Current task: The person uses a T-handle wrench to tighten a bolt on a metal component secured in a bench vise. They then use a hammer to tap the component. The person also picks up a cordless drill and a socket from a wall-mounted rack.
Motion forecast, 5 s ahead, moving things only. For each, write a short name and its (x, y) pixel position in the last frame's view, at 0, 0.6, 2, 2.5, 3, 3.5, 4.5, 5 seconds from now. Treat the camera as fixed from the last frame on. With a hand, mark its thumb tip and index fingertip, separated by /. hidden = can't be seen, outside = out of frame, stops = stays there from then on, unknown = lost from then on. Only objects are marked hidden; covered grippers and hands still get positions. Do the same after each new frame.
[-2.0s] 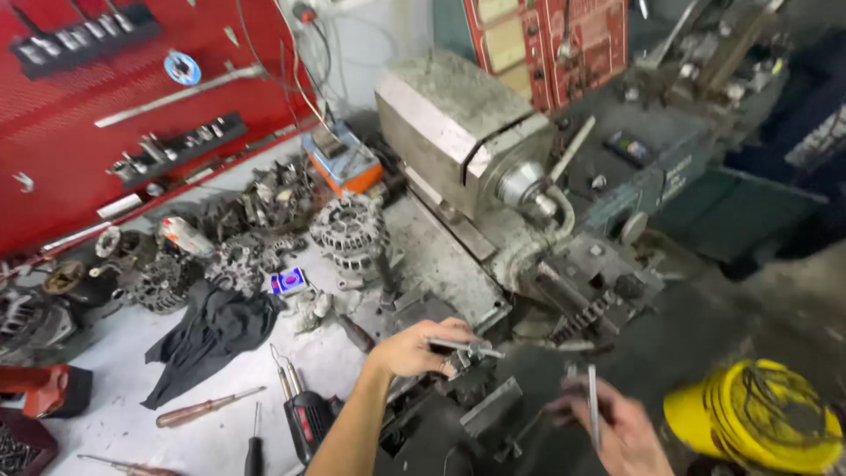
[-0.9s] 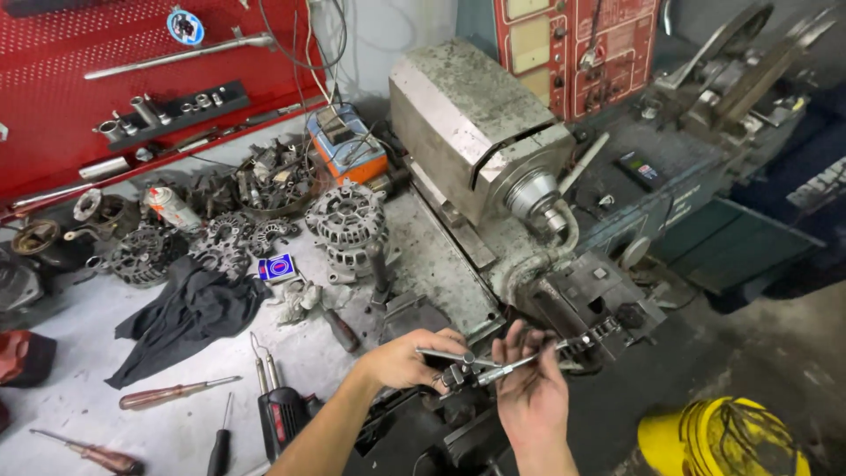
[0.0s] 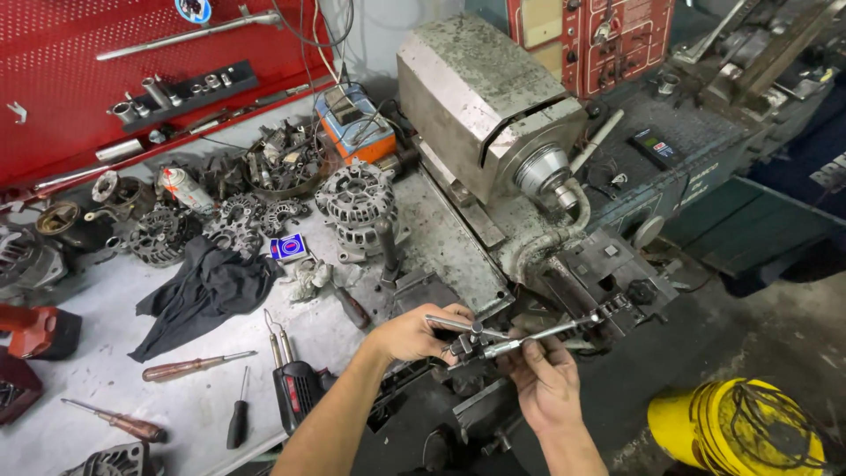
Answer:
right hand: (531, 345)/(528, 327) (528, 344)/(540, 322) (581, 321)/(579, 314) (559, 299)/(557, 282) (587, 316)/(583, 305) (564, 322)/(566, 295) (588, 354)/(584, 313) (585, 350)/(573, 316)

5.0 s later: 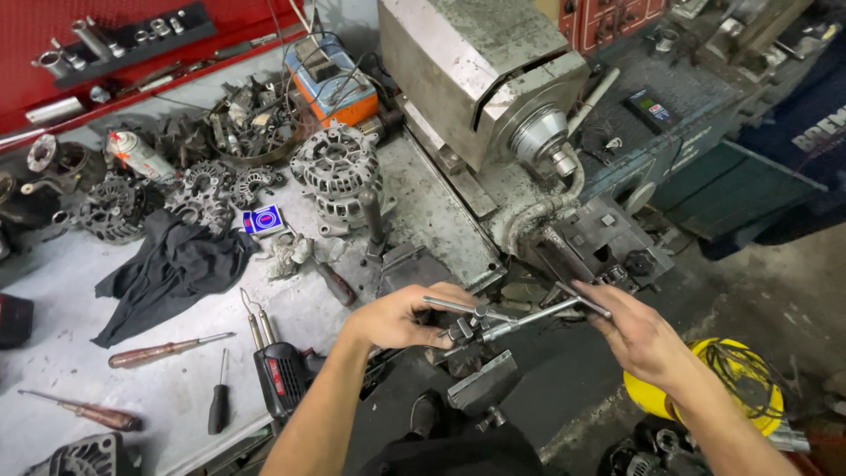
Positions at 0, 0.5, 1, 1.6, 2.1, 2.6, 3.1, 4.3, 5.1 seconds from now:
steel T-handle socket wrench: (542, 315) (541, 298) (534, 299) (530, 279) (538, 286) (532, 269) (536, 258) (524, 263) (514, 257)
metal bearing puller with T-bar screw: (465, 321) (466, 306) (470, 303) (464, 304) (467, 300) (465, 303) stops
left hand: (448, 350)/(474, 313) (482, 328)/(481, 288) (491, 326)/(480, 280) (500, 319)/(462, 296) (504, 310)/(470, 295) (503, 313)/(478, 304) (502, 313)/(476, 306) (501, 312)/(485, 316) (503, 311)/(490, 311)
right hand: (589, 324)/(578, 289) (590, 289)/(576, 277) (568, 273)/(564, 296) (566, 266)/(552, 261) (580, 286)/(560, 283) (560, 266)/(537, 244) (569, 276)/(546, 215) (553, 240)/(545, 233) (545, 230)/(550, 248)

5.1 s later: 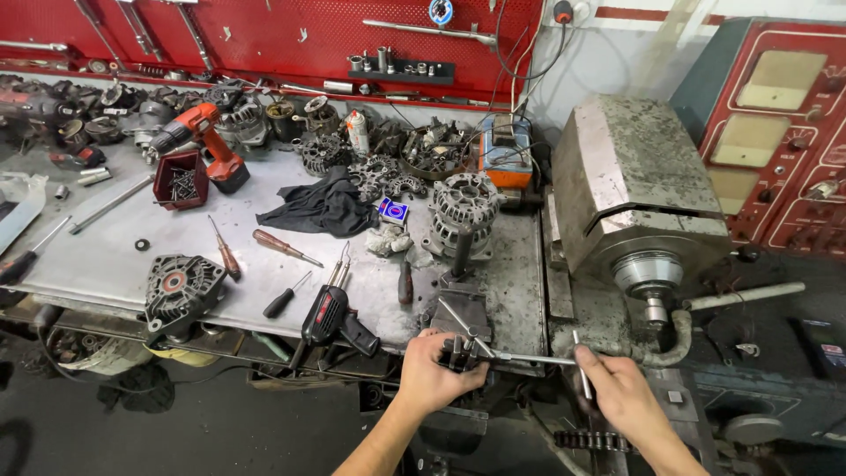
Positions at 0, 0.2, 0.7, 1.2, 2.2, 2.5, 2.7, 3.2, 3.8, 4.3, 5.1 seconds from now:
steel T-handle socket wrench: (542, 360) (542, 352) (542, 369) (544, 363) (552, 372) (534, 391) (530, 392) (532, 395) (545, 392) (542, 382) (549, 386)
left hand: (484, 369)/(474, 361) (483, 369)/(474, 358) (484, 371)/(471, 359) (483, 368)/(469, 354) (467, 375)/(472, 342) (464, 379)/(471, 343) (487, 389)/(476, 345) (486, 374)/(478, 348) (494, 364)/(482, 328) (503, 352)/(485, 336) (503, 356)/(490, 335)
right hand: (584, 356)/(582, 378) (572, 367)/(588, 321) (577, 364)/(584, 400) (592, 403)/(594, 352) (580, 389)/(585, 378) (572, 401)/(576, 395) (571, 406)/(572, 393) (545, 408)/(553, 394) (602, 376)/(563, 387) (592, 379)/(568, 384) (581, 401)/(578, 357)

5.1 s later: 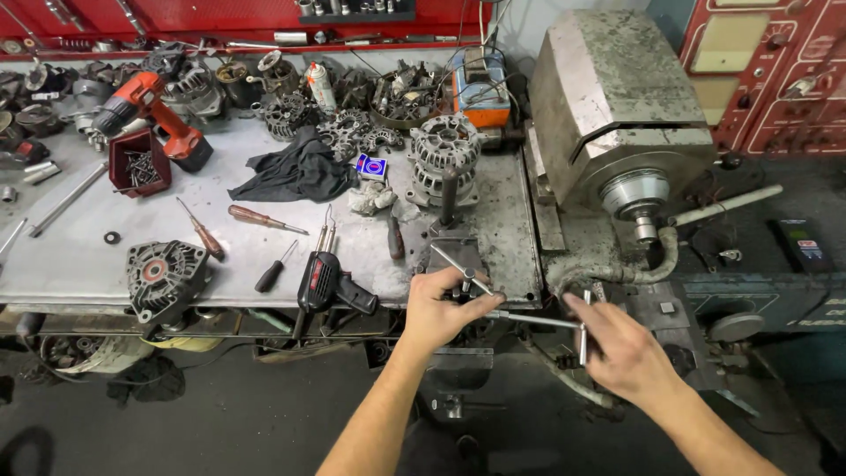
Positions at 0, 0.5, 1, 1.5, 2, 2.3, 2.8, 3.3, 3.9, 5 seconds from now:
steel T-handle socket wrench: (545, 321) (532, 319) (567, 284) (490, 248) (468, 249) (445, 250) stops
metal bearing puller with T-bar screw: (463, 283) (464, 285) (463, 285) (460, 281) (446, 299) (455, 301) (451, 301) (448, 300) (440, 302) (447, 302)
left hand: (497, 298)/(481, 280) (494, 303)/(482, 278) (492, 301)/(481, 277) (422, 302)/(425, 262) (463, 339)/(446, 286) (473, 338)/(456, 291) stops
right hand: (577, 331)/(571, 289) (543, 329)/(542, 317) (557, 287)/(560, 296) (511, 283)/(507, 263) (469, 304)/(435, 283) (461, 329)/(439, 257) (448, 297)/(460, 240) (438, 299)/(446, 257) (417, 302)/(412, 235) (440, 295)/(447, 229)

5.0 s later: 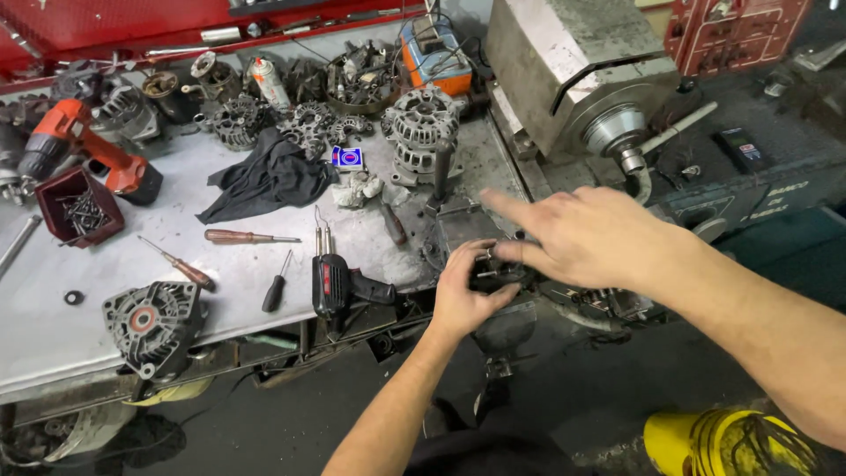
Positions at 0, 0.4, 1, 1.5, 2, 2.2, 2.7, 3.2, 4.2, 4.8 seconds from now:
metal bearing puller with T-bar screw: (494, 263) (494, 259) (492, 253) (496, 256) (506, 255) (506, 248) (491, 258) (510, 248) (496, 253) (494, 255)
left hand: (514, 289)/(490, 251) (512, 287)/(489, 252) (510, 285)/(485, 250) (514, 286)/(488, 252) (515, 292)/(491, 256) (514, 288)/(487, 253) (501, 279)/(493, 240) (499, 270)/(502, 249) (500, 270)/(501, 251) (504, 314)/(494, 244)
right hand: (504, 252)/(487, 188) (505, 256)/(488, 213) (506, 241)/(519, 216) (538, 281)/(503, 246) (510, 203)/(526, 197) (548, 228)/(571, 232) (508, 315)/(504, 268) (486, 193)/(497, 190) (494, 240)/(545, 248) (505, 262)/(547, 283)

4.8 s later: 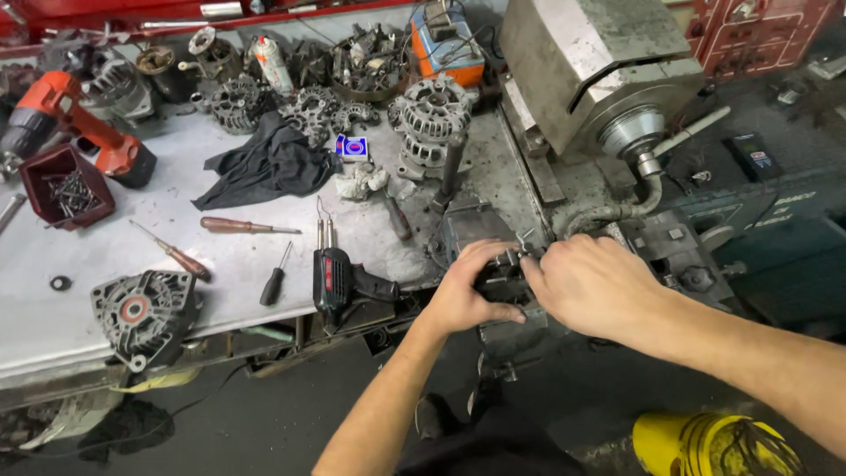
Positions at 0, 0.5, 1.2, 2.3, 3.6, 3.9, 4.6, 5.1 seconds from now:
metal bearing puller with T-bar screw: (513, 260) (512, 268) (521, 255) (514, 263) (516, 256) (501, 279) (524, 264) (532, 277)
right hand: (527, 270)/(569, 293) (570, 292)/(513, 254) (520, 208)/(540, 196) (558, 297)/(532, 269) (573, 314)/(549, 281) (518, 277)/(524, 260) (584, 278)/(595, 274) (549, 305)/(556, 307)

